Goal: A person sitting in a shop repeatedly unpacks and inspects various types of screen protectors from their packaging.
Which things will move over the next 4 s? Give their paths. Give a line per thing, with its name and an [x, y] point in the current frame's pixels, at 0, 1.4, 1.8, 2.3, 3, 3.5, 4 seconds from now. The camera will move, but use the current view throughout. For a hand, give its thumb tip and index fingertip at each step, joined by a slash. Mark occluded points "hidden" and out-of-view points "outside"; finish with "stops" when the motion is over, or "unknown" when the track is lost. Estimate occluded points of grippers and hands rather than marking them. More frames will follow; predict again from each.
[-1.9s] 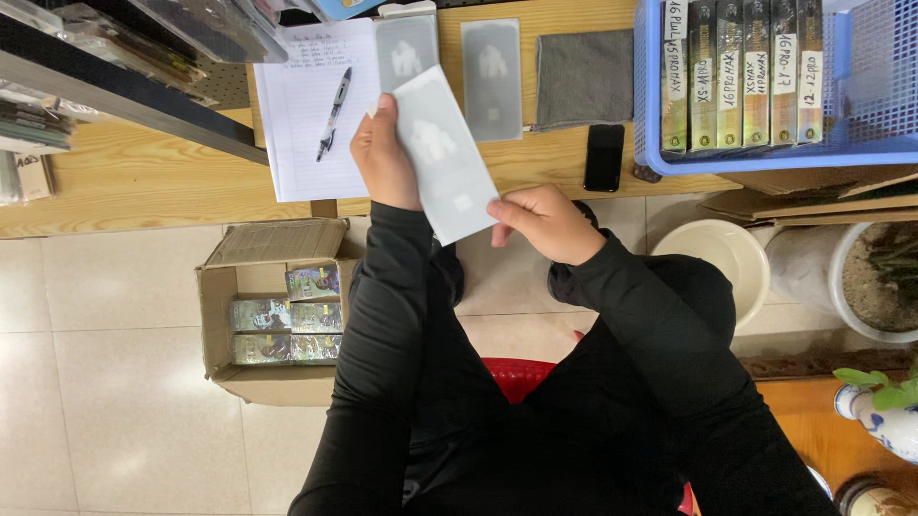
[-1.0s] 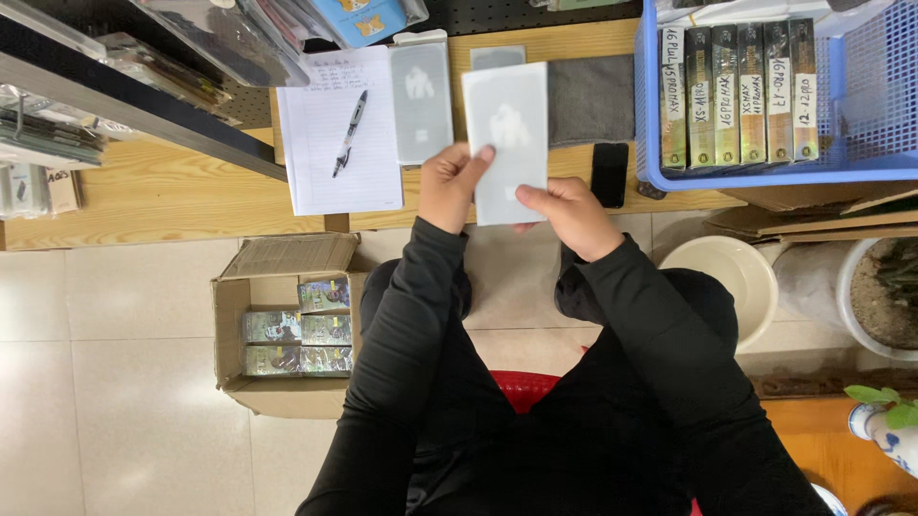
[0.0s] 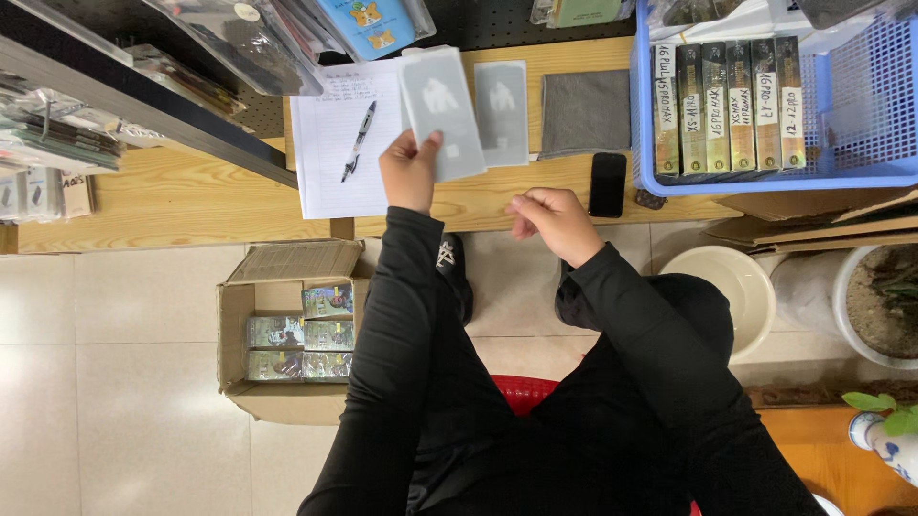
white translucent sleeve: [502, 113] [501, 114] [503, 128] [531, 132] [495, 189] [497, 193] [476, 176]
black glass screen protector with gorilla logo: hidden hidden hidden hidden hidden [491, 122] [463, 105]
left hand: [436, 136]/[437, 133] [505, 151]/[503, 174] [506, 170]/[511, 182] [492, 151]/[499, 157] [441, 149]/[535, 161] [444, 154]/[542, 166] [431, 147]/[508, 133]
right hand: [512, 199]/[509, 214] [522, 218]/[525, 216] [536, 196]/[538, 203] [528, 168]/[528, 195] [498, 245]/[503, 259] [509, 261]/[506, 252] [495, 243]/[490, 232]

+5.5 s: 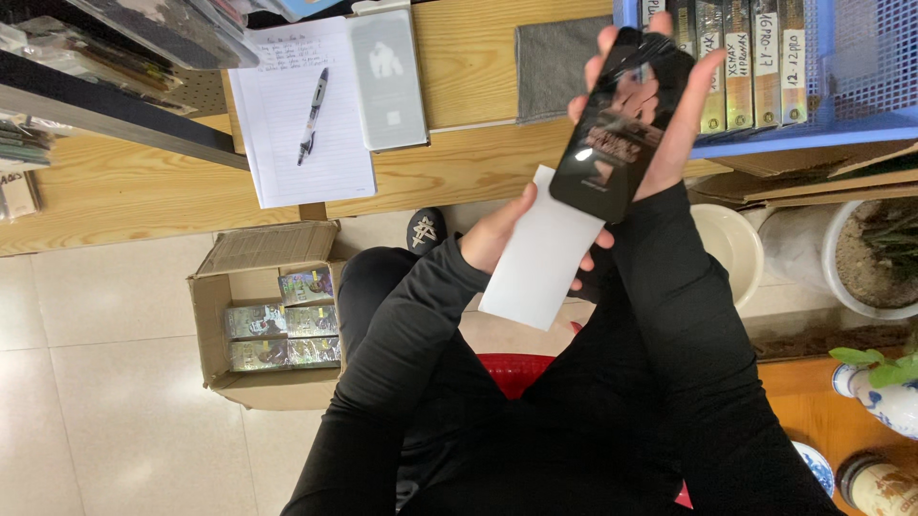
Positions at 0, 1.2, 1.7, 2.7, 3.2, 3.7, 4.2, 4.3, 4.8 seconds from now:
white translucent sleeve: [542, 251] [455, 153] [435, 133] [458, 143] [415, 123] [379, 111] [466, 137] [480, 142] [406, 116]
black glass screen protector with gorilla logo: [622, 125] [497, 189] [484, 182] [498, 191] [464, 176] [438, 163] [500, 195] [510, 202] [458, 162]
left hand: [529, 188]/[605, 221] [459, 149]/[519, 121] [442, 143]/[485, 124] [466, 151]/[517, 151] [422, 136]/[473, 105] [387, 124]/[444, 84] [472, 150]/[510, 155] [484, 159]/[511, 152] [411, 124]/[476, 114]
right hand: [718, 60]/[656, 23] [536, 170]/[534, 92] [503, 218]/[475, 147] [532, 177]/[527, 99] [473, 265]/[435, 205] [457, 307]/[415, 260] [516, 216]/[481, 157] [538, 200]/[500, 138] [467, 290]/[423, 239]

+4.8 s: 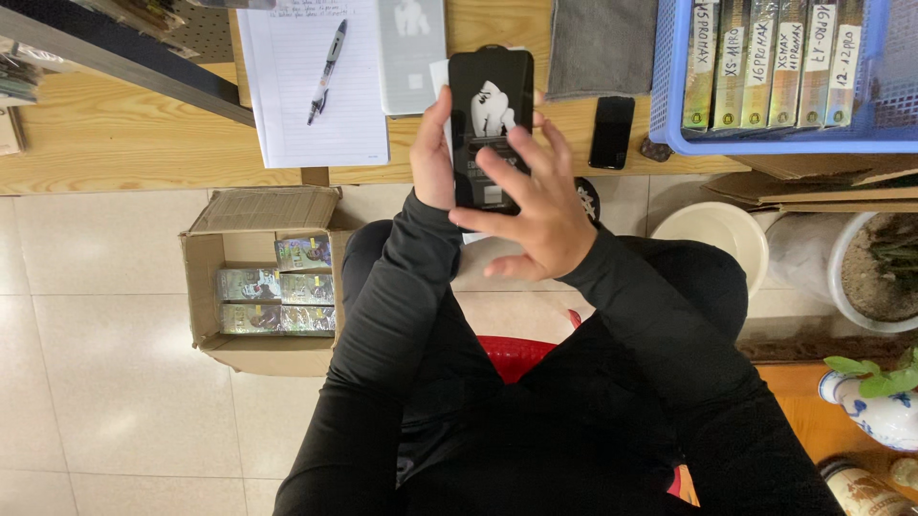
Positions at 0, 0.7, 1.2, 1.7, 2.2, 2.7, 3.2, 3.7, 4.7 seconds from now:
white translucent sleeve: [440, 79] [513, 114] [528, 122] [477, 103] [479, 97] [532, 213] [479, 197] [462, 196] [478, 192]
black glass screen protector with gorilla logo: [491, 135] [531, 176] [540, 183] [519, 162] [519, 163] [487, 138] [438, 117] [455, 113] [447, 109]
left hand: [445, 88]/[516, 84] [514, 122]/[563, 128] [525, 128]/[568, 126] [480, 115]/[556, 120] [480, 102]/[561, 124] [435, 88]/[520, 79] [376, 81]/[431, 40] [387, 78]/[406, 34] [374, 78]/[395, 31]
right hand: [489, 273]/[446, 215] [547, 210]/[509, 137] [573, 182]/[552, 100] [592, 165]/[586, 74] [585, 164]/[575, 73] [557, 193]/[525, 115] [544, 238]/[495, 170] [510, 260]/[472, 193] [527, 238]/[503, 165]

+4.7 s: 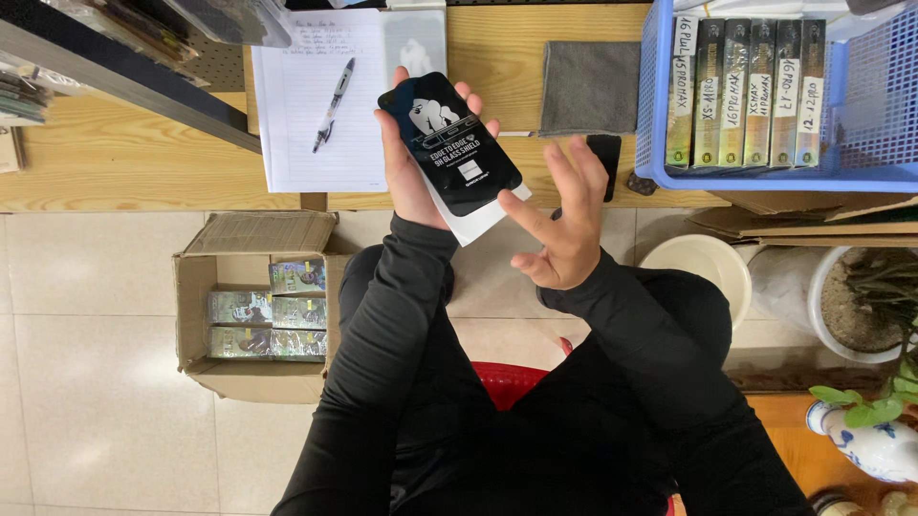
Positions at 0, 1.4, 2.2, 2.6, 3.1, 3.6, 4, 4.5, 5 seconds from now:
white translucent sleeve: [476, 221] [505, 214] [517, 158] [502, 178] stops
black glass screen protector with gorilla logo: [449, 143] [532, 193] [561, 192] [584, 189] stops
left hand: [382, 114]/[403, 73] [540, 176]/[544, 117] [548, 179]/[509, 96] [529, 157]/[487, 94] [533, 162]/[497, 96] [531, 156]/[508, 100] stops
right hand: [523, 264]/[501, 196] [566, 216]/[535, 156] [605, 142]/[573, 104] [654, 135]/[581, 100] [656, 136]/[577, 106] [648, 131]/[576, 101] [651, 138]/[572, 107] stops

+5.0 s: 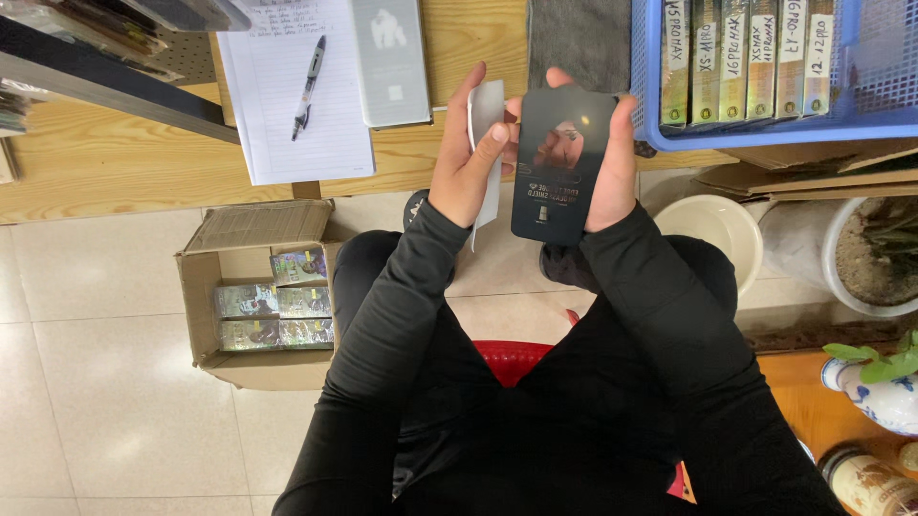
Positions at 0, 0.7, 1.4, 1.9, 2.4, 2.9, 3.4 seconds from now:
white translucent sleeve: [486, 155] [481, 155] [519, 135] [494, 245] [498, 248] stops
black glass screen protector with gorilla logo: [562, 165] [556, 163] [536, 125] [492, 150] [501, 156] stops
left hand: [503, 127]/[482, 68] [501, 122]/[478, 77] [541, 153]/[524, 90] [432, 119]/[539, 133] [446, 130]/[529, 125] [449, 139]/[525, 128] [448, 125]/[527, 123]
right hand: [632, 104]/[552, 74] [623, 92]/[551, 66] [552, 121]/[562, 62] [573, 111]/[540, 75] [563, 128]/[546, 159] [563, 130]/[554, 165] [554, 127]/[548, 160]

